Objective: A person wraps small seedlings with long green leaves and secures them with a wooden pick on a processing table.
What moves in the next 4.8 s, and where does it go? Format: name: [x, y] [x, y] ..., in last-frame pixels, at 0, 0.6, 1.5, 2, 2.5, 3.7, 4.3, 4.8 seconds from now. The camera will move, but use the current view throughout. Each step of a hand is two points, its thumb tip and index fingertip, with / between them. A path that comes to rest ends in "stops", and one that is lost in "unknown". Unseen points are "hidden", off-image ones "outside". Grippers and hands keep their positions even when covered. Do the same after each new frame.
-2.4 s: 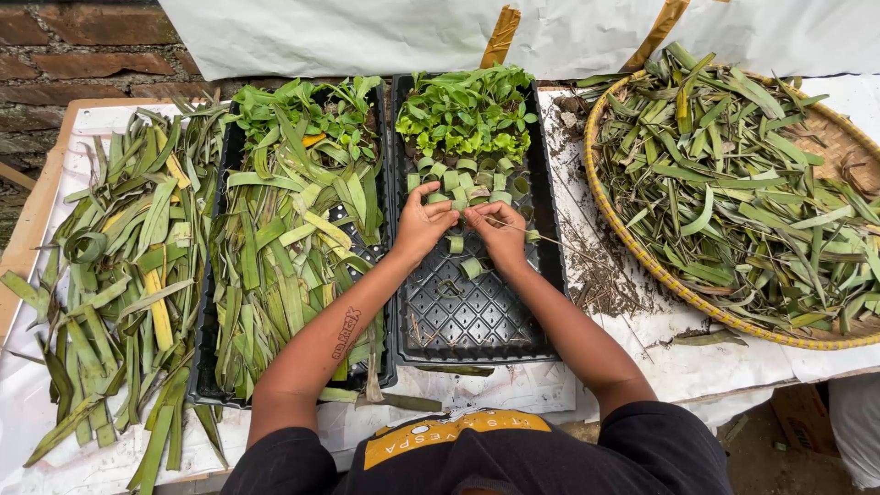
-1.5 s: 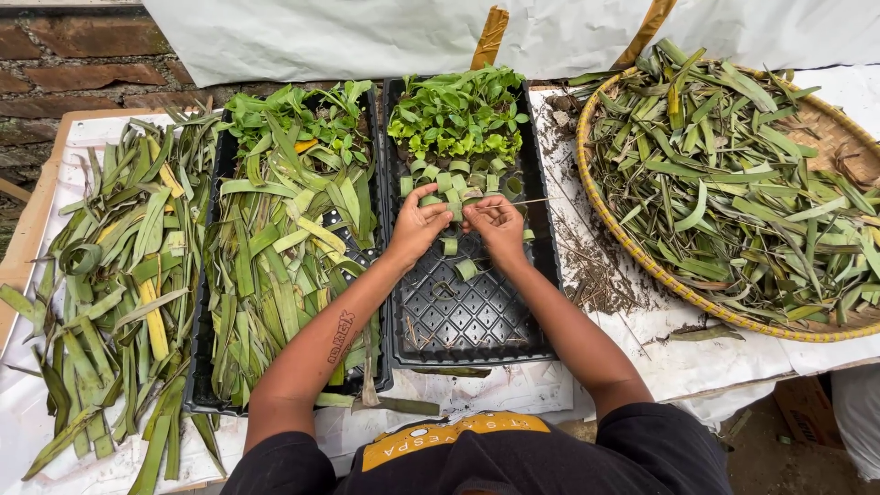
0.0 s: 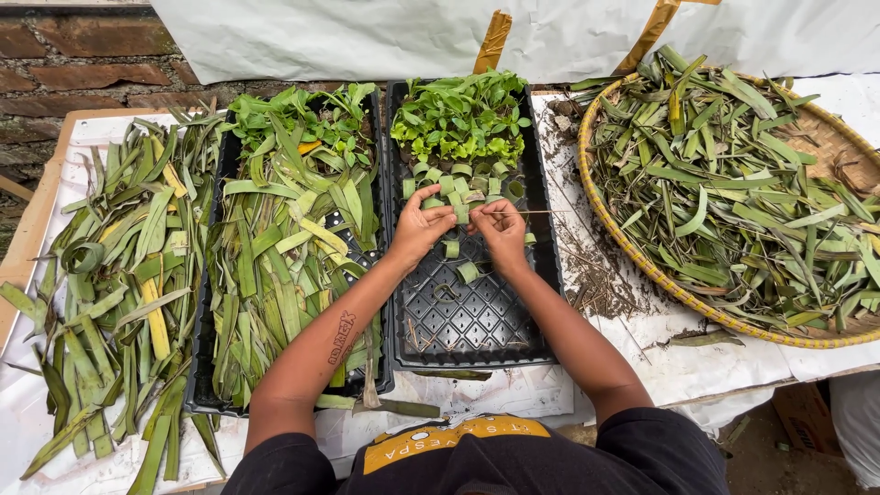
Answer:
thin wooden pick: [520, 213] [517, 211] [517, 213] [512, 210] [492, 246] [486, 178] [472, 189] [513, 193]
left hand: [454, 219]/[439, 187] [453, 216]/[442, 190] [455, 214]/[443, 189] [455, 219]/[445, 196] [453, 218]/[433, 199] [450, 219]/[445, 201] [448, 219]/[444, 198] [363, 186]/[368, 169]
right hand: [475, 213]/[486, 211] [470, 214]/[479, 211] [473, 213]/[481, 212] [469, 216]/[477, 210] [459, 222]/[458, 214] [478, 209]/[485, 230] [465, 218]/[491, 239] [514, 201]/[495, 220]

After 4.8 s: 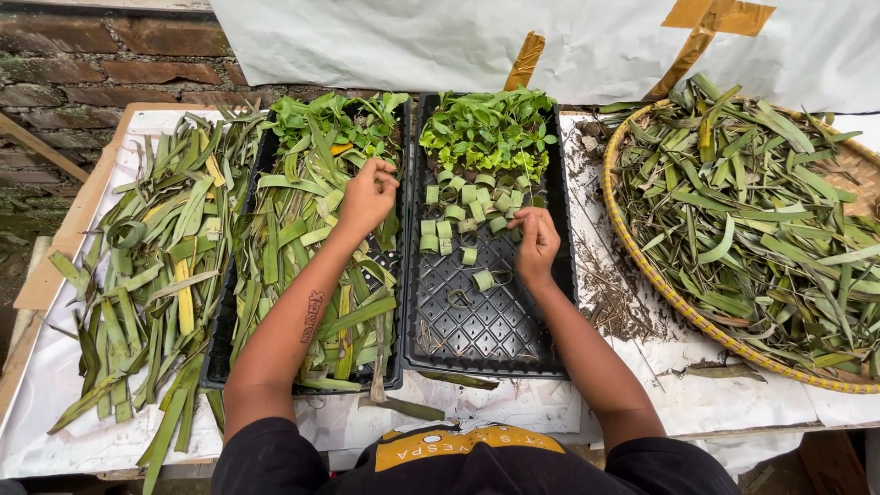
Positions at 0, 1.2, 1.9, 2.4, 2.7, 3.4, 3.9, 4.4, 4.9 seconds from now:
thin wooden pick: [531, 203] [540, 174] [552, 187] [561, 196] [567, 202] [628, 251] [783, 376] [769, 382] [756, 387]
green leaf strip: hidden [342, 150] [464, 229] [466, 213] [479, 208] [467, 223] stops
left hand: [387, 187]/[393, 172] [349, 166]/[336, 145] [453, 206]/[451, 178] [442, 195]/[428, 185] [435, 191]/[421, 186] [464, 213]/[450, 203] [459, 210]/[449, 206] stops
right hand: [531, 212]/[511, 229] [541, 206]/[525, 211] [488, 232]/[511, 236] [493, 222]/[521, 228] [588, 193]/[611, 214] [484, 207]/[494, 227] [739, 389]/[596, 382] [759, 441]/[655, 447] [725, 486]/[653, 478]

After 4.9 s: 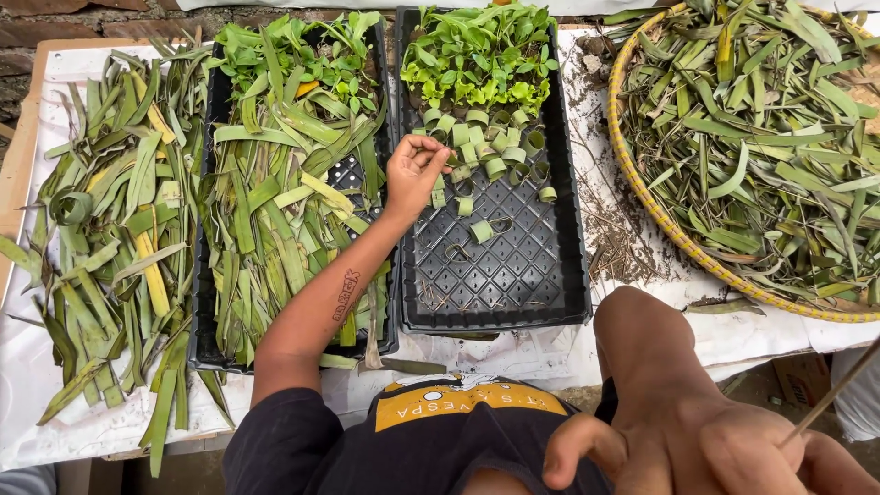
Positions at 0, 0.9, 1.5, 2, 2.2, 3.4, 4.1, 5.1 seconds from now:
thin wooden pick: [832, 393] [565, 127] [565, 135] [564, 140] [564, 137] [483, 157] hidden [543, 120]
green leaf strip: [451, 166] [450, 156] [430, 148] [430, 151] [433, 154] [472, 178] [478, 179] [485, 168]
black plastic tray with seedlings and leaf rings: [487, 170] [486, 170] [487, 190] [477, 188] stops
left hand: [446, 151]/[435, 148] [421, 135]/[410, 132] [395, 118]/[382, 117] [397, 117]/[384, 118] [401, 120]/[387, 120] [472, 169]/[467, 162] [471, 175]/[463, 151] [471, 177]/[474, 156]
right hand: outside [542, 177]/[564, 162] [545, 191]/[563, 173] [549, 186]/[569, 175] [551, 177]/[571, 167] [489, 177]/[506, 193] [473, 199]/[500, 191] [497, 177]/[516, 179]

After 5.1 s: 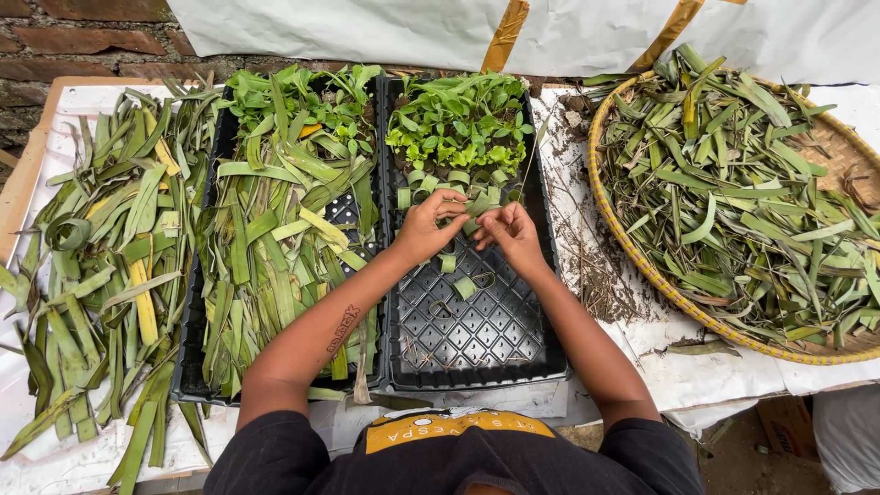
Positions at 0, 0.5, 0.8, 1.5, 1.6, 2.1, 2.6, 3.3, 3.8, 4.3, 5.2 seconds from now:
thin wooden pick: [529, 168] [538, 184] [531, 185] [525, 173] [521, 173] [519, 176] [524, 177] [508, 182] [511, 179] [513, 178] [521, 189]
left hand: [463, 216]/[466, 197] [470, 233]/[478, 210] [471, 232]/[476, 205] [470, 232]/[478, 210] [472, 231]/[479, 210] [471, 228]/[478, 199] [468, 216]/[466, 188] [463, 230]/[464, 186] [459, 226]/[473, 216] [462, 222]/[472, 219] [465, 210]/[466, 197]
right hand: [487, 218]/[505, 220] [489, 218]/[516, 221] [491, 218]/[514, 223] [487, 217]/[509, 222] [486, 216]/[507, 222] [489, 216]/[513, 219] [489, 221]/[516, 219] [474, 234]/[504, 232] [475, 228]/[504, 231] [477, 227]/[507, 234] [491, 219]/[520, 242]

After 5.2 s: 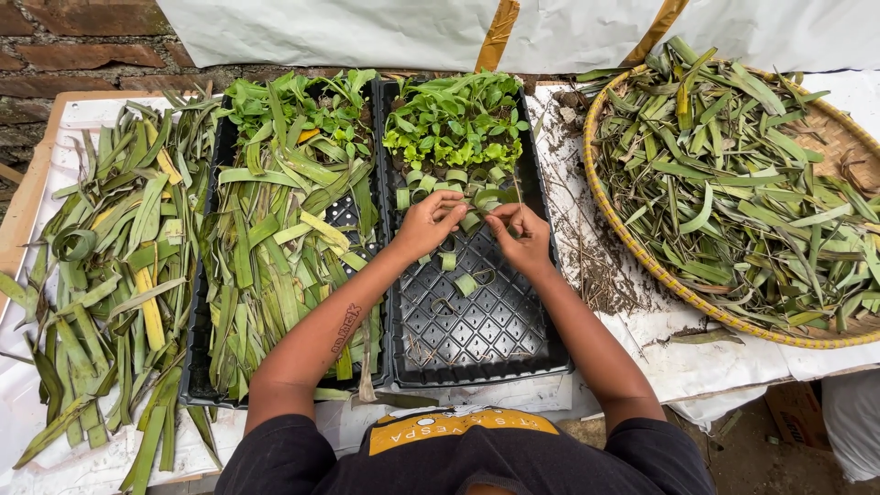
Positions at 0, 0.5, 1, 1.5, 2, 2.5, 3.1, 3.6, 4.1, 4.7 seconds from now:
thin wooden pick: [517, 186] [472, 202] [514, 179] [512, 178] [503, 183] [508, 182] [524, 177] [522, 191] [519, 205] [518, 180]
green leaf strip: [470, 220] [461, 220] [492, 232] [497, 227] [484, 237] [480, 232] [473, 221] [483, 210] [482, 221] [474, 216]
left hand: [462, 208]/[463, 195] [456, 210]/[456, 188] [470, 223]/[478, 204] [472, 224]/[481, 209] [471, 227]/[482, 208] [466, 222]/[479, 211] [462, 221]/[473, 197] [458, 209]/[465, 194] [472, 234]/[470, 193] [459, 206]/[464, 206]
right hand: [488, 216]/[517, 238] [470, 237]/[492, 249] [479, 226]/[510, 220] [486, 221]/[510, 218] [482, 222]/[505, 219] [475, 223]/[504, 221] [479, 228]/[511, 222] [501, 207]/[531, 217] [485, 223]/[515, 246] [479, 229]/[504, 222]

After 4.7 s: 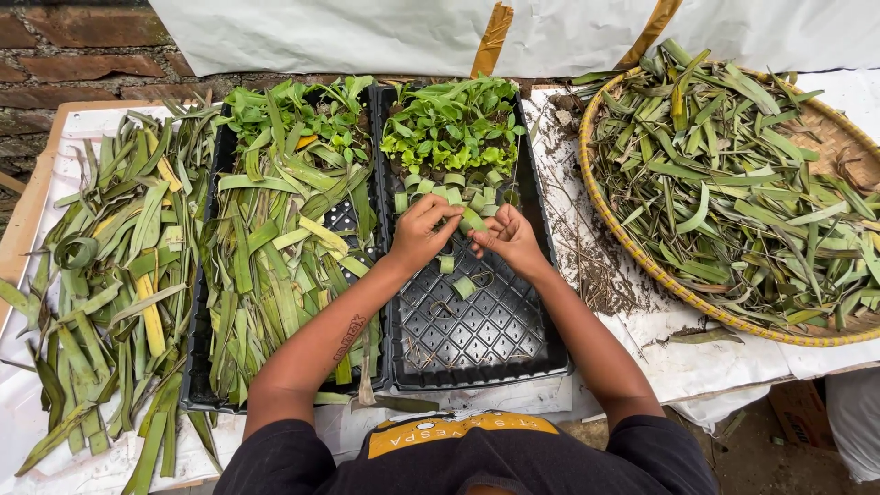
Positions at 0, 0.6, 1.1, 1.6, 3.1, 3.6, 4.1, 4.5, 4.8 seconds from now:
thin wooden pick: [514, 184] [526, 167] [511, 177] [478, 233] [519, 182] [462, 283] [452, 297] [462, 247] [469, 207]
green leaf strip: [472, 220] [469, 224] [470, 227] [469, 226] [471, 236] [460, 243] [453, 242] [454, 242] [452, 233]
left hand: [457, 210]/[462, 211] [461, 227]/[455, 196] [461, 231]/[456, 195] [457, 226]/[455, 211] [457, 217]/[462, 209] [451, 212]/[459, 211] stops
right hand: [477, 233]/[502, 226] [481, 224]/[509, 219] [474, 229]/[505, 229] [474, 235]/[498, 251] [472, 239]/[504, 231] [467, 250]/[489, 272] [462, 257]/[481, 274] [473, 233]/[497, 252] [461, 264]/[492, 254]

